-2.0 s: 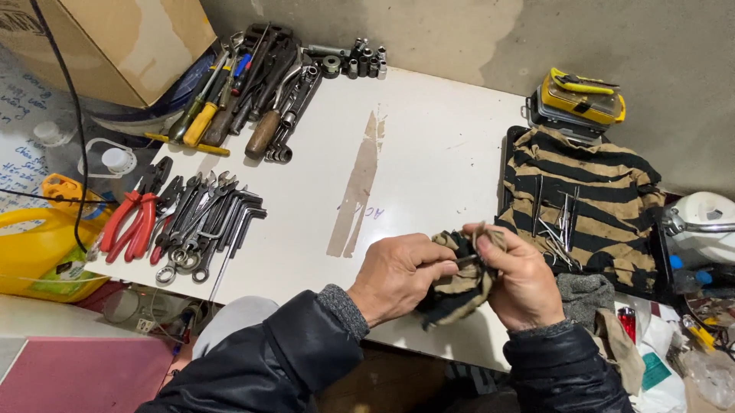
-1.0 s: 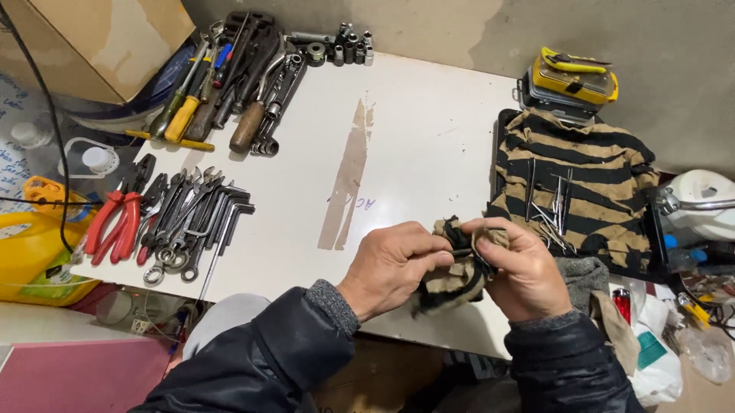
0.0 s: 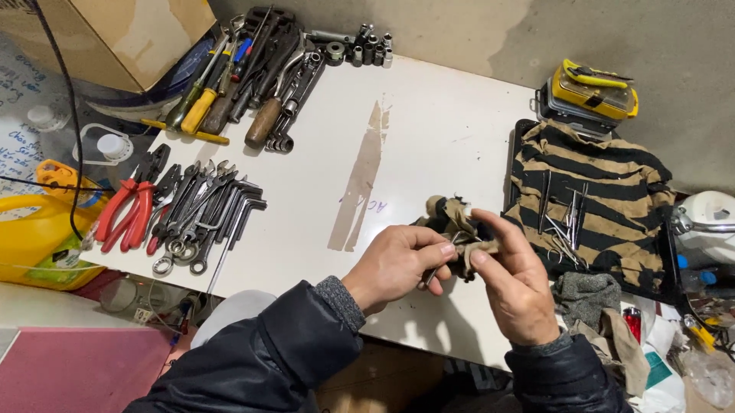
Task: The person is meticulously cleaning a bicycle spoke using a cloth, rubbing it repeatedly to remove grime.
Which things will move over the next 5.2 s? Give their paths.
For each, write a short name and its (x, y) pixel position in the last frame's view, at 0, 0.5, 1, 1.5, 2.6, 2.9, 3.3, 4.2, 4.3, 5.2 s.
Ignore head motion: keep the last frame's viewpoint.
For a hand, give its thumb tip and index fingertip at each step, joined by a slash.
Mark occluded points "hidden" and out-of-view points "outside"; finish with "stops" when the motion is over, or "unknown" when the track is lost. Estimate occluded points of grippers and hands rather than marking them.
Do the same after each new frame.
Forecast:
tan and black striped rag: (457, 235) (472, 240) (454, 288) (450, 310) (457, 282) (466, 287) (459, 266) (464, 291) (467, 293) (456, 301)
dark L-shaped hex key: (440, 260) (435, 246) (428, 276) hidden (437, 259) (440, 265) (447, 262) (461, 254) (461, 250) (440, 281)
left hand: (453, 249)/(458, 258) (442, 243)/(446, 255) (446, 251)/(449, 266) (450, 252)/(452, 259) (445, 245)/(449, 256) (447, 252)/(451, 262) (450, 253)/(453, 259) (456, 262)/(455, 269) (456, 258)/(442, 271) (458, 263)/(456, 280)
right hand: (477, 255)/(474, 211) (514, 237)/(510, 221) (460, 256)/(455, 228) (474, 248)/(460, 244) (480, 237)/(471, 228) (487, 240)/(477, 233) (469, 251)/(465, 235) (483, 247)/(487, 236) (484, 247)/(490, 235) (467, 255)/(469, 226)

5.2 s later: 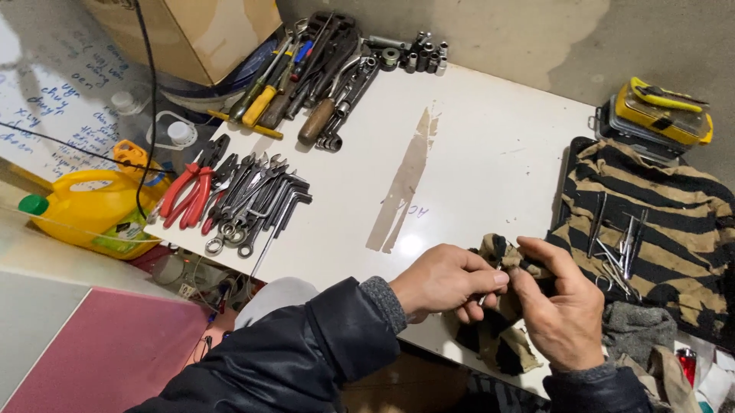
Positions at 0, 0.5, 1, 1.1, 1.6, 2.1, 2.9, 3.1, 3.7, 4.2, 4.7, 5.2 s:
tan and black striped rag: (501, 315) (504, 312) (502, 319) (507, 319) (493, 330) (497, 336) (506, 312) (509, 307) (506, 302) (505, 300) (513, 294) (495, 292)
dark L-shaped hex key: (487, 293) (498, 267) (501, 270) (502, 265) (487, 288) (495, 300) (486, 283) (490, 274) (491, 270) (498, 269) (499, 269) (493, 260)
left hand: (508, 276)/(504, 294) (491, 278)/(475, 294) (490, 277)/(481, 292) (491, 268)/(471, 283) (498, 291)/(492, 306) (513, 288)/(501, 308) (498, 281)/(495, 291) (498, 280)/(495, 286) (490, 273)/(493, 277) (493, 279)/(498, 280) (494, 277)/(497, 280) (493, 262)/(495, 268)
right hand: (517, 269)/(522, 240) (520, 267)/(505, 264) (521, 275)/(503, 276) (524, 277)/(504, 273) (510, 275)/(502, 265) (518, 276)/(506, 264) (514, 264)/(507, 251) (515, 261)/(509, 247) (531, 260)/(531, 247) (525, 259)/(528, 245) (516, 261)/(516, 244) (514, 267)/(502, 255)

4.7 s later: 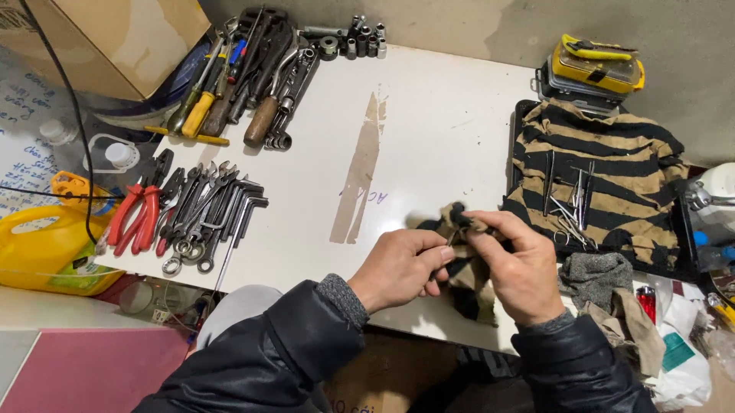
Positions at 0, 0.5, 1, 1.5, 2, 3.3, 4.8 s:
tan and black striped rag: (465, 264) (454, 265) (466, 272) (469, 271) (462, 250) (468, 267) (472, 283)
left hand: (447, 250)/(453, 253) (445, 237)/(450, 242) (452, 249)/(456, 259) (453, 250)/(458, 253) (452, 256)/(460, 267) (454, 258)/(458, 275) (457, 252)/(452, 278)
right hand: (464, 232)/(462, 215) (468, 238)/(456, 228) (469, 228)/(466, 222) (470, 228)/(473, 223) (461, 234)/(475, 211) (484, 236)/(482, 223) (478, 235)/(478, 222)

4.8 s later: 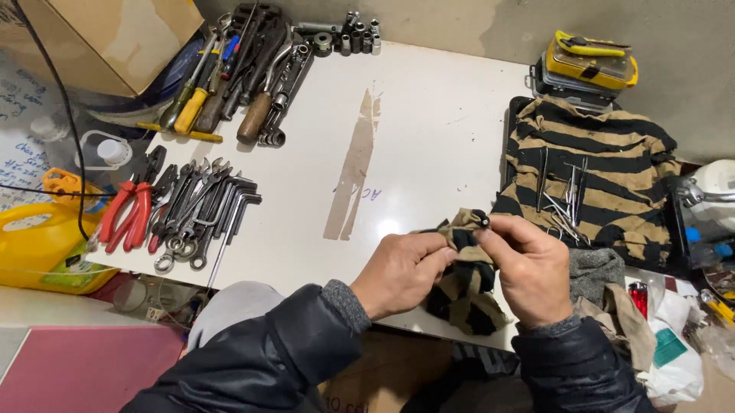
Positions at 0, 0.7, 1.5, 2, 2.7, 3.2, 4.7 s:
tan and black striped rag: (465, 279) (458, 269) (471, 229) (476, 249) (461, 262) (460, 255) (456, 265)
dark L-shaped hex key: (457, 243) hidden hidden (468, 223) (464, 216) hidden (424, 193)
left hand: (451, 249)/(445, 274) (441, 257)/(438, 272) (457, 243)/(464, 261) (454, 239)/(467, 253) (444, 246)/(452, 268) (445, 252)/(442, 275) (419, 217)/(425, 215)
right hand: (471, 231)/(472, 219) (465, 232)/(474, 235) (489, 220)/(504, 208) (497, 219)/(494, 213) (468, 220)/(461, 222) (474, 218)/(467, 219) (480, 222)/(475, 222)

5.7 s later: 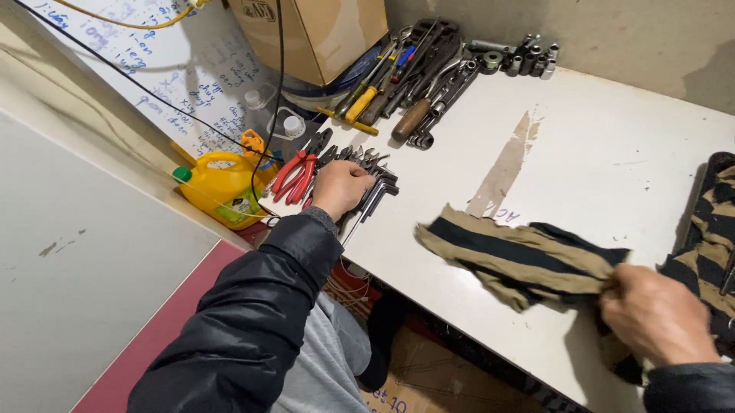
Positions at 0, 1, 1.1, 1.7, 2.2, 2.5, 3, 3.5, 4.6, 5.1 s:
tan and black striped rag: (528, 262) (533, 264) (532, 264) (545, 265) (605, 281) stops
left hand: (374, 177)/(367, 179) (372, 201)/(364, 201) (369, 202)/(365, 202) (396, 181)/(395, 170) (488, 154)/(484, 167) (524, 146)/(527, 165) (535, 161)/(535, 177) (533, 164)/(533, 178) (539, 176)/(540, 188) (547, 181)/(543, 196)
right hand: (608, 286)/(610, 292) (581, 303)/(595, 304) (580, 302)/(595, 306) (575, 307)/(593, 299) outside outside outside outside outside outside

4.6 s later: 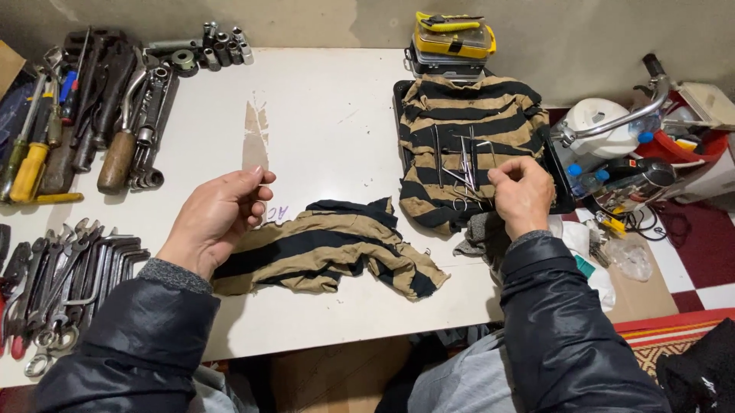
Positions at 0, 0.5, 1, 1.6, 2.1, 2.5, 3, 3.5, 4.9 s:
tan and black striped rag: (333, 247) (333, 247) (333, 247) (333, 247) (333, 247) (343, 242) (345, 247) stops
thin small hex key: (493, 158) (475, 156) (420, 157) (379, 181) (339, 204) (315, 195) hidden hidden hidden
left hand: (261, 168)/(271, 177) (271, 170)/(279, 182) (332, 201)/(336, 209) (349, 220)/(352, 225) (336, 206)/(349, 208) (316, 202)/(330, 216) (331, 226)/(342, 222) (347, 236)/(353, 237) (343, 222)/(350, 216)
right hand: (492, 174)/(499, 170) (478, 173)/(476, 173) (432, 180)/(430, 183) (447, 189)/(446, 186) (358, 219)/(364, 223) (371, 258)/(373, 254) (360, 225)/(348, 206) (369, 225)/(360, 208) (376, 217)/(373, 188)

